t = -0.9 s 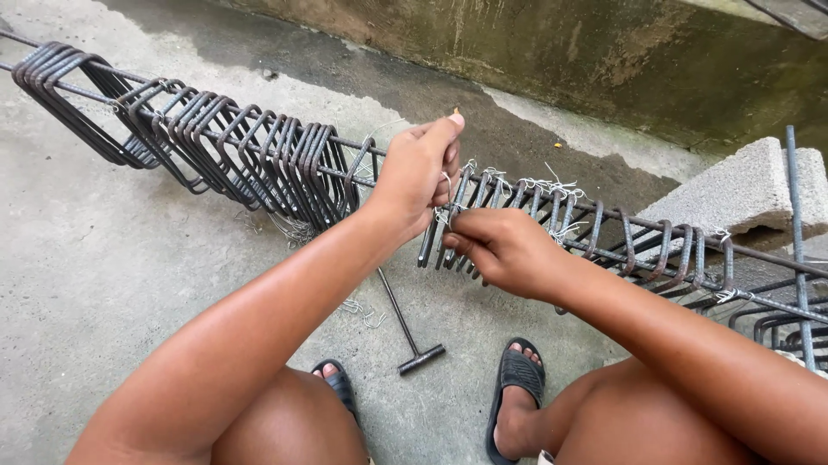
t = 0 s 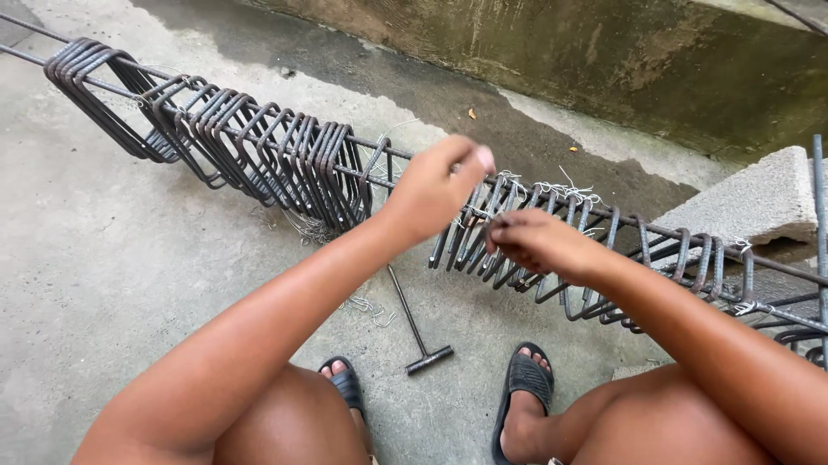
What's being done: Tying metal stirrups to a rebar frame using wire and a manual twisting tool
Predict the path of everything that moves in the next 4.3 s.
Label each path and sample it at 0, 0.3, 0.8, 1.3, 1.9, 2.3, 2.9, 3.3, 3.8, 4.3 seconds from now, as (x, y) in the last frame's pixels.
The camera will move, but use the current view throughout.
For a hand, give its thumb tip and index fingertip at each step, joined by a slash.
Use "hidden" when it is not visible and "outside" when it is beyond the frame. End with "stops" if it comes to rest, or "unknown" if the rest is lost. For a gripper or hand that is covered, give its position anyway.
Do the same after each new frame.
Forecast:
short piece of silver tie wire: (489, 217) (486, 253) (482, 248) (494, 214) (498, 225) (460, 229) (451, 273) (455, 273) (454, 267) (452, 278)
left hand: (490, 158)/(489, 162) (490, 261)/(454, 253) (496, 263)/(466, 267) (513, 233)/(525, 212) (504, 231)/(505, 235) (463, 253)/(457, 249) (454, 289)/(433, 295) (447, 281)/(444, 296) (443, 273)/(450, 284) (442, 285)/(441, 303)
right hand: (494, 231)/(495, 252) (505, 263)/(510, 263) (499, 263)/(505, 258) (487, 265)/(505, 266) (467, 290)/(457, 251) (492, 254)/(484, 208) (466, 290)/(460, 260) (466, 286)/(458, 266) (464, 274)/(455, 262) (466, 288)/(460, 270)

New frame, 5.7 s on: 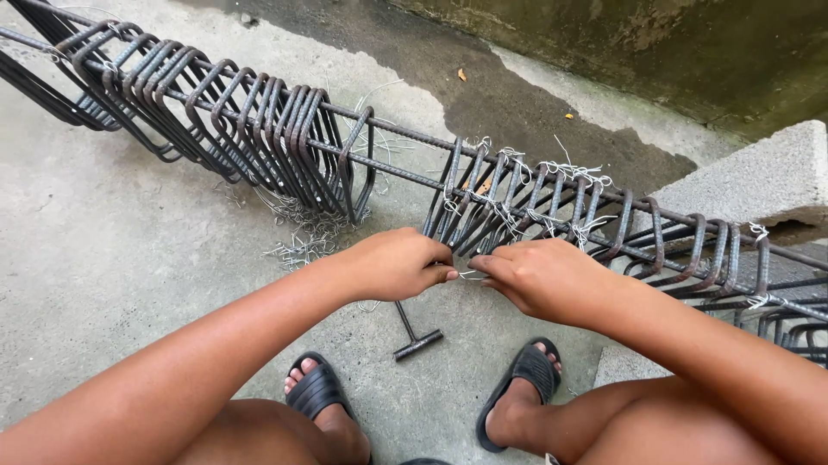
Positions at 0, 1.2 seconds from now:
short piece of silver tie wire: (466, 274) (399, 189)
left hand: (446, 271)/(437, 277) (377, 182)/(370, 179)
right hand: (487, 281)/(486, 265) (523, 197)/(545, 190)

